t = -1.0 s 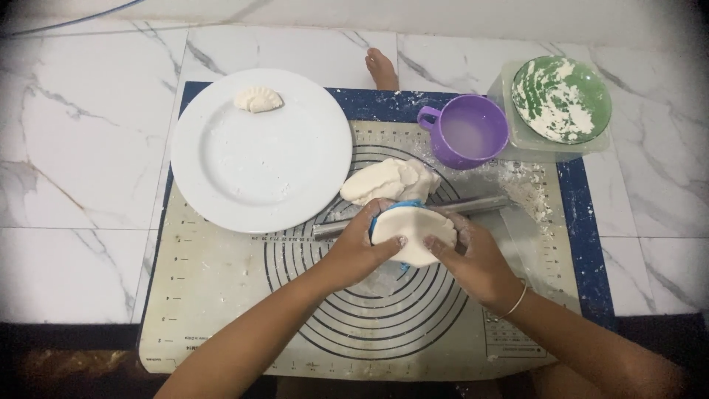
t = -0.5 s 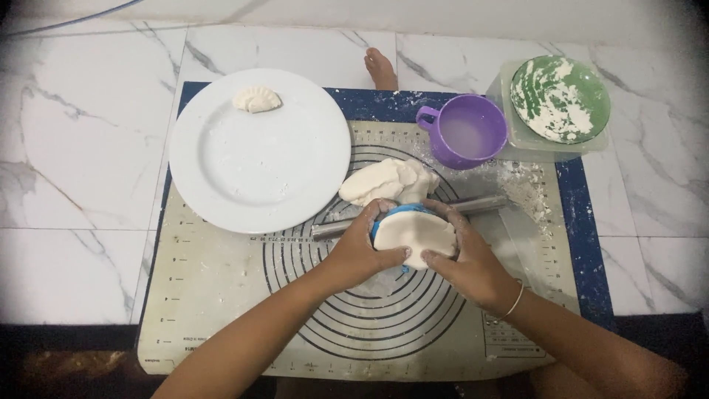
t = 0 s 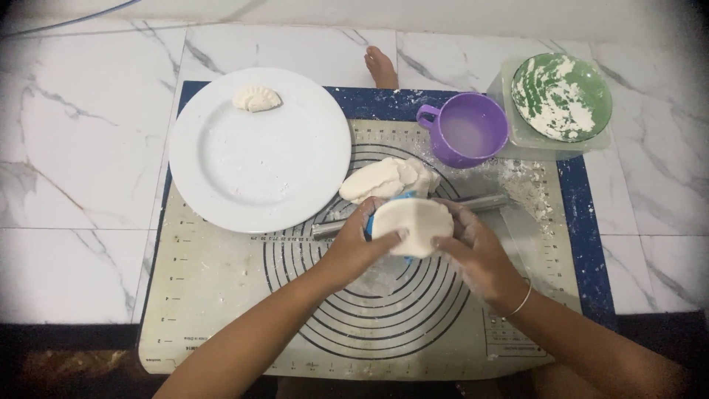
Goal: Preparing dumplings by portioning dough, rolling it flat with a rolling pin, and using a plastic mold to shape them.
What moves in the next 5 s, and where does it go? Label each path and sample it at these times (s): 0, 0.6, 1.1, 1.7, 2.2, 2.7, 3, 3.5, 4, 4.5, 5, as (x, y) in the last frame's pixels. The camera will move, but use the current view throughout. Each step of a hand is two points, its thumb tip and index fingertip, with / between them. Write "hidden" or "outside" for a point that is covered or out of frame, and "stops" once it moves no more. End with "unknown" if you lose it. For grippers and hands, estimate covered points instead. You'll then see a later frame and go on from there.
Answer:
blue plastic dumpling mold: (405, 226) (405, 227) (404, 228) (399, 219) (401, 220) (406, 216) (405, 211) (409, 221) (405, 227) stops
left hand: (403, 236)/(397, 213) (393, 220)/(394, 218) (396, 217)/(395, 222) (393, 211)/(393, 212) (389, 213)/(388, 212) (384, 207)/(391, 206) (389, 214)/(396, 204) (386, 249)/(403, 205) (380, 235)/(405, 201) (395, 234)/(410, 203) (400, 244)/(396, 211)
right hand: (440, 243)/(439, 203) (430, 227)/(442, 204) (421, 221)/(430, 214) (418, 221)/(431, 206) (413, 217)/(432, 204) (431, 217)/(444, 194) (407, 237)/(444, 190) (383, 266)/(445, 170) (394, 268)/(422, 187) (400, 275)/(426, 200) (396, 276)/(423, 186)

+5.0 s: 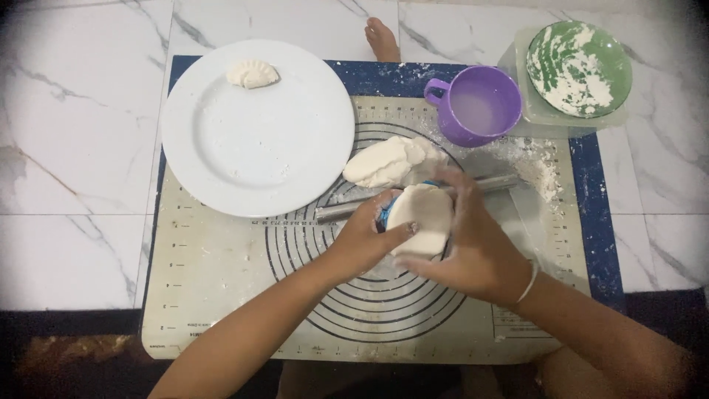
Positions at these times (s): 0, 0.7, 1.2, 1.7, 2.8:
flat white dough wrapper: (420, 222) (423, 227) (446, 187) (455, 182) (431, 226)
blue plastic dumpling mold: (411, 217) (416, 219) (438, 192) (440, 189) (422, 234)
left hand: (409, 230)/(404, 195) (407, 222)/(410, 214) (389, 220)/(407, 175) (406, 227)/(403, 160) (412, 285)/(420, 188)
right hand: (406, 264)/(435, 170) (421, 234)/(424, 176) (473, 174)/(475, 159) (479, 175)/(486, 151) (447, 242)/(436, 177)

